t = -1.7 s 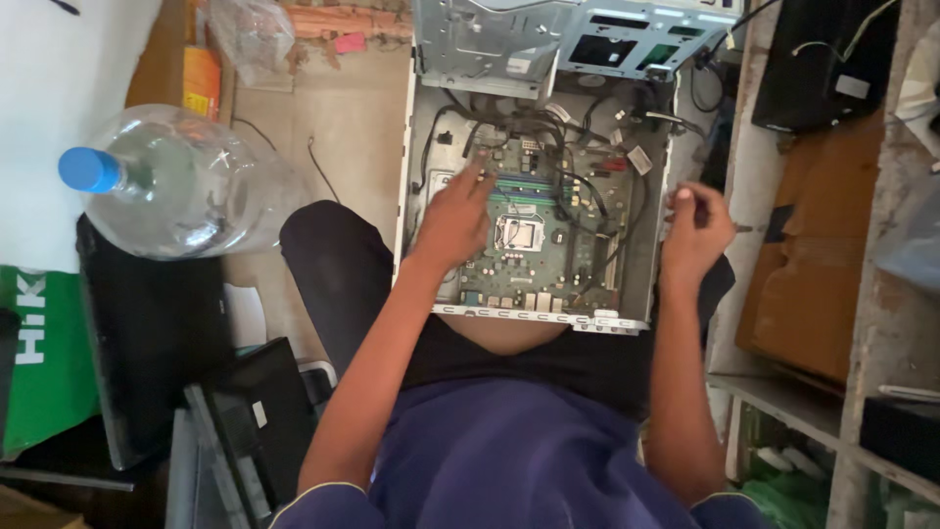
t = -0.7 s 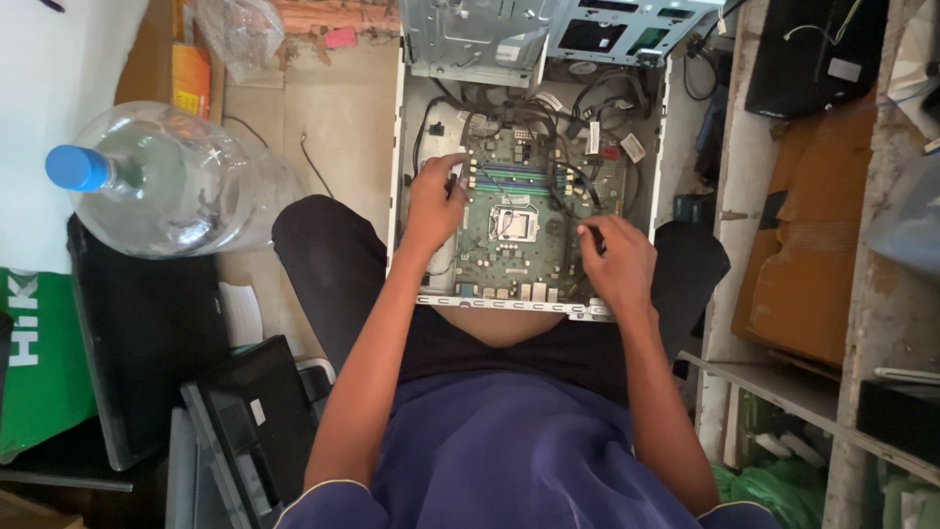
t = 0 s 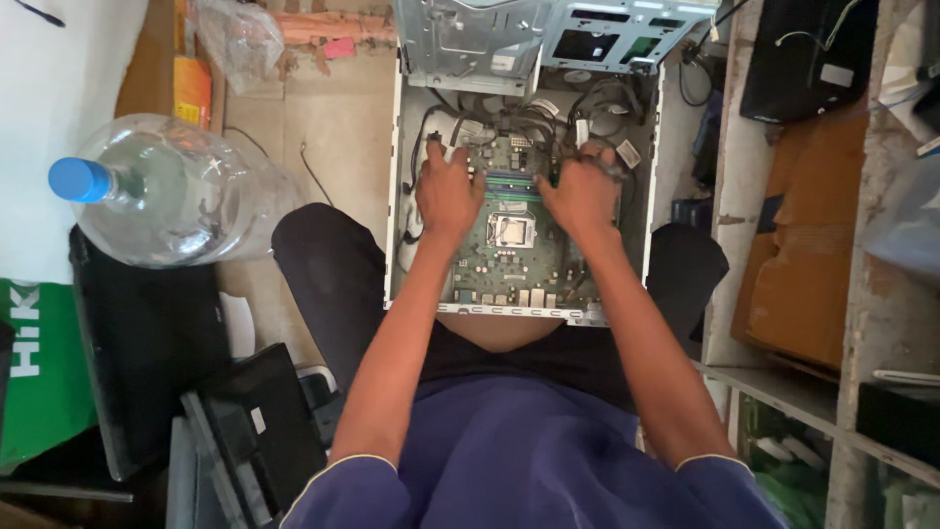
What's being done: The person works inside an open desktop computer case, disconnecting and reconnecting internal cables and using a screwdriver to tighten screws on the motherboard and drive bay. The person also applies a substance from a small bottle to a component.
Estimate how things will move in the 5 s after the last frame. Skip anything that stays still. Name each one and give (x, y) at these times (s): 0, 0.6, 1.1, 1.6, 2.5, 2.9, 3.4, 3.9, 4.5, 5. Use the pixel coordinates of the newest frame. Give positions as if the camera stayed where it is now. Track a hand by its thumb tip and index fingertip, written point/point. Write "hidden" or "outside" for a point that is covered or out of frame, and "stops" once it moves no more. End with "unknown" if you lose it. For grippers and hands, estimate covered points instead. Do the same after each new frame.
bundle of black power cables: (570, 150) (563, 146) (543, 139) (537, 130) (543, 129) (535, 121) (543, 123) (560, 148) (561, 143) (567, 135)
black cable with white label: (455, 135) (452, 125) (456, 130) (460, 134) (462, 132) (460, 128) (441, 113) (448, 109) (463, 115) (463, 116)
left hand: (481, 175)/(469, 151) (445, 134)/(438, 133) (454, 152)/(438, 141) (469, 163)/(446, 150) (471, 165)/(451, 161) (464, 153)/(452, 161) (446, 94)/(444, 96) (445, 116)/(439, 107) (451, 156)/(453, 112) (446, 152)/(451, 111)
right hand: (536, 182)/(570, 176) (547, 202)/(572, 196) (474, 146)/(478, 135) (476, 139)/(481, 127) (479, 125)/(487, 119) (523, 99)/(520, 113) (514, 134)/(510, 129) (600, 183)/(621, 164) (543, 191)/(572, 171) (564, 143)/(576, 136)

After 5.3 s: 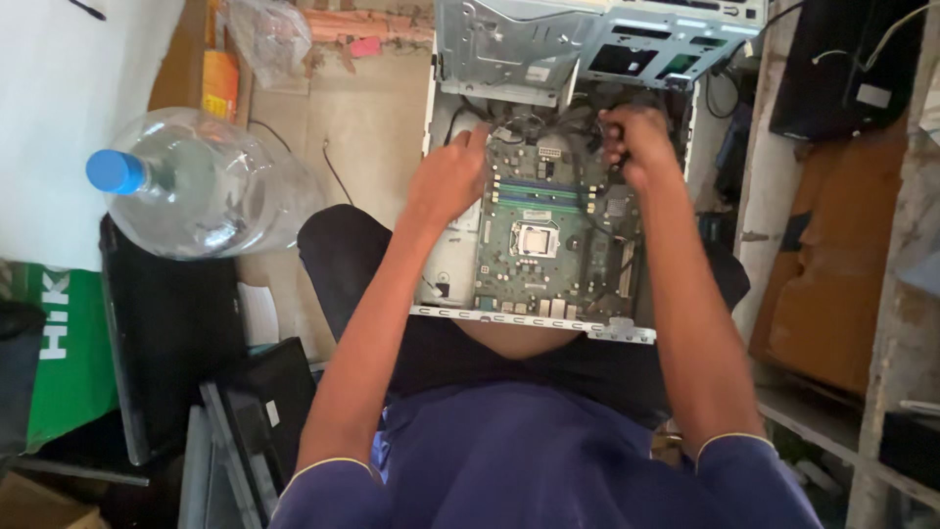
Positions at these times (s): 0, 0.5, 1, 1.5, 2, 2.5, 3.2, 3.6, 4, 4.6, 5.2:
bundle of black power cables: (608, 140) (608, 123) (595, 117) (598, 126) (604, 143) (610, 149) (608, 137) stops
black cable with orange connector: hidden (630, 253) (630, 253) (630, 253) (630, 253) (630, 253) (630, 253) (630, 253) (630, 253) (647, 225) (725, 161)
right hand: (607, 116)/(620, 127) (619, 91)/(614, 93) (611, 88)/(599, 93) (610, 108)/(617, 105) (587, 228)/(639, 184) (630, 199)/(638, 195) (647, 143)/(647, 112) (642, 152)/(656, 108) (672, 156)/(668, 118) (646, 257)/(640, 256) (755, 123)/(782, 118)

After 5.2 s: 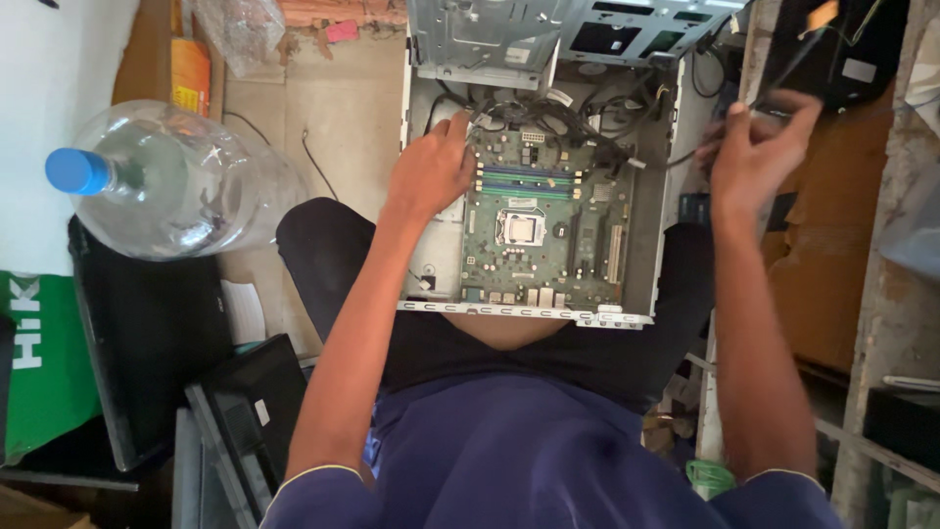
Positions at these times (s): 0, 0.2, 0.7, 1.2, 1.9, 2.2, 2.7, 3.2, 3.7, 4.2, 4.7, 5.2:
bundle of black power cables: (587, 132) (587, 132) (587, 132) (587, 132) (587, 132) (582, 110) (578, 86) (583, 89) (585, 98) (585, 101) (595, 99) (598, 102)
black cable with orange connector: (708, 144) (690, 179) (701, 161) (705, 54) (690, 53) stops
left hand: (466, 152)/(462, 119) (466, 151)/(462, 117) (465, 150)/(461, 114) (465, 148)/(461, 113) (467, 148)/(464, 111) (465, 147)/(462, 113) (465, 148)/(462, 112) (466, 149)/(460, 114) (465, 148)/(461, 117) (468, 149)/(460, 120) (465, 148)/(461, 113) (465, 123)/(461, 99)
right hand: (738, 103)/(765, 98) (699, 135)/(704, 136) (735, 113)/(735, 110) outside (581, 164)/(568, 152) (601, 153)/(582, 129) (598, 106)/(593, 99) (538, 150)/(574, 105) (532, 156)/(562, 115) (551, 144)/(555, 124) (587, 132)/(582, 117) (592, 139)/(585, 129)

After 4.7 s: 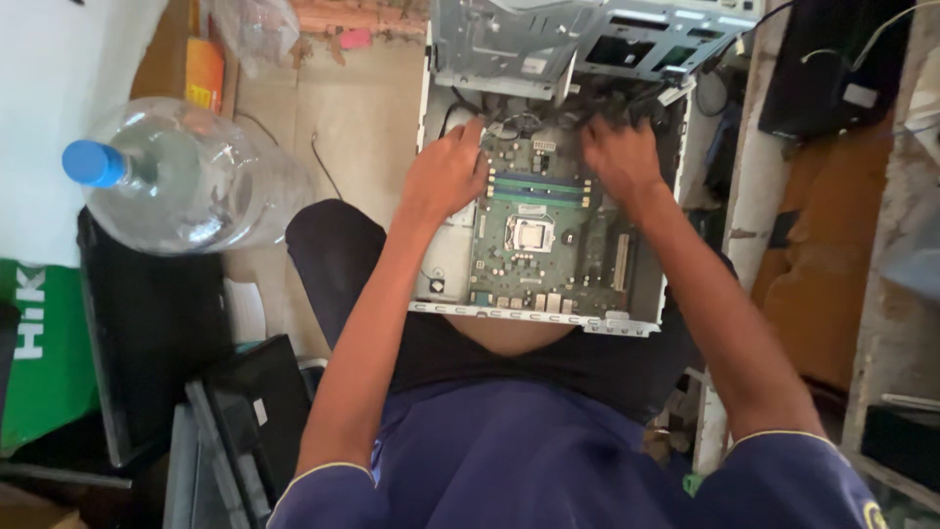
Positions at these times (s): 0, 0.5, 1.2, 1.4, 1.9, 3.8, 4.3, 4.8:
black cable with white label: (486, 123) (477, 124) (449, 66) (451, 64) (436, 71) (436, 117) stops
left hand: (481, 156)/(478, 122) (482, 131)/(480, 108) (394, 26)/(400, 16) (408, 32)/(391, 22) (388, 76)/(389, 64) (432, 210)/(405, 164) (429, 212)/(404, 164) (443, 235)/(436, 211)
right hand: (598, 145)/(593, 131) (601, 153)/(595, 142) (619, 198)/(615, 161) (611, 187)/(617, 166) (609, 166)/(617, 146) outside unknown

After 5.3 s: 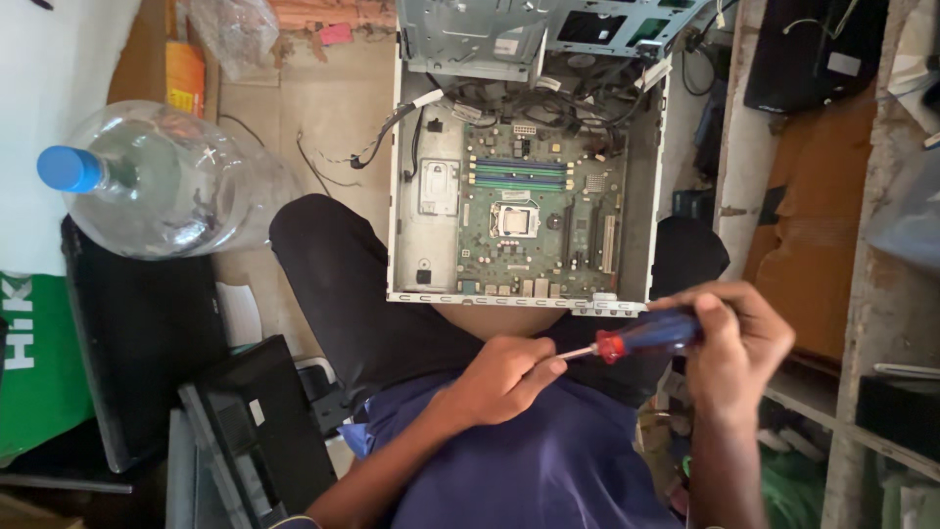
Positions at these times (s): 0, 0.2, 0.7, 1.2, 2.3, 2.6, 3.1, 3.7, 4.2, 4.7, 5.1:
screwdriver with blue and red handle: (629, 341) (609, 323) (603, 294) (542, 275) (448, 269) (438, 258) (441, 267) (444, 263) (446, 260) (440, 260) (436, 259)
left hand: (564, 365)/(536, 373) (549, 354)/(524, 367) (488, 309)/(470, 245) (432, 257)/(408, 203) (451, 284)/(462, 252) (448, 272)/(455, 244) (452, 277)/(451, 247) (449, 279)/(445, 256) (455, 272)/(446, 252) (450, 265)/(451, 240) (454, 261)/(452, 236)
right hand: (706, 293)/(692, 299) (639, 293)/(649, 291) (636, 281)/(643, 274) (547, 281)/(572, 259) (439, 275)/(462, 253) (435, 264)/(450, 239) (440, 275)/(446, 245) (433, 281)/(437, 234) (462, 283)/(443, 250) (428, 253)/(448, 233) (441, 275)/(439, 232)

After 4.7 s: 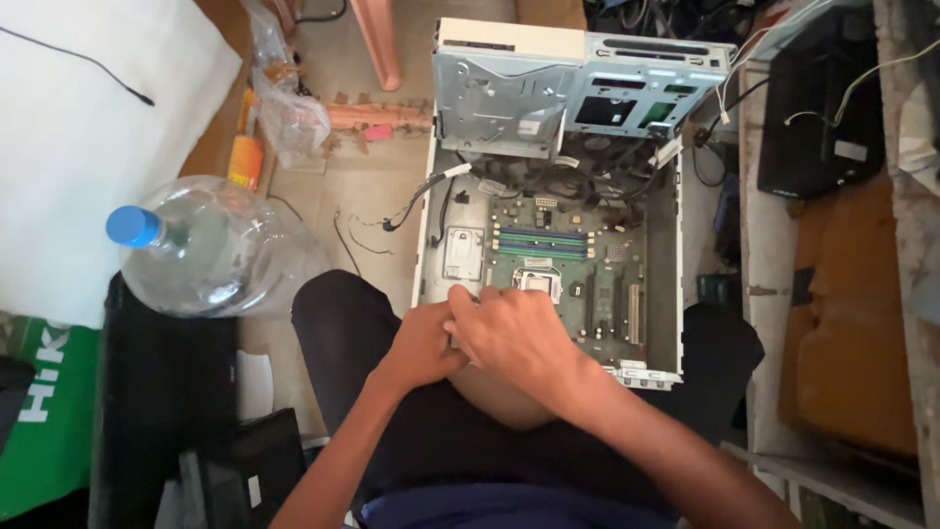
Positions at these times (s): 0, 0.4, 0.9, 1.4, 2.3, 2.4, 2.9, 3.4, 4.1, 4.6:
left hand: (472, 347)/(473, 322) (476, 343)/(475, 319) (475, 348)/(474, 326) (482, 349)/(476, 330) (486, 353)/(468, 342) stops
right hand: (452, 330)/(472, 311) (463, 351)/(463, 307) (474, 358)/(462, 327) (467, 357)/(467, 321) (485, 372)/(459, 349) (482, 372)/(458, 341) (463, 359)/(481, 335) (453, 367)/(486, 332) (459, 371)/(491, 335) (489, 375)/(465, 349)

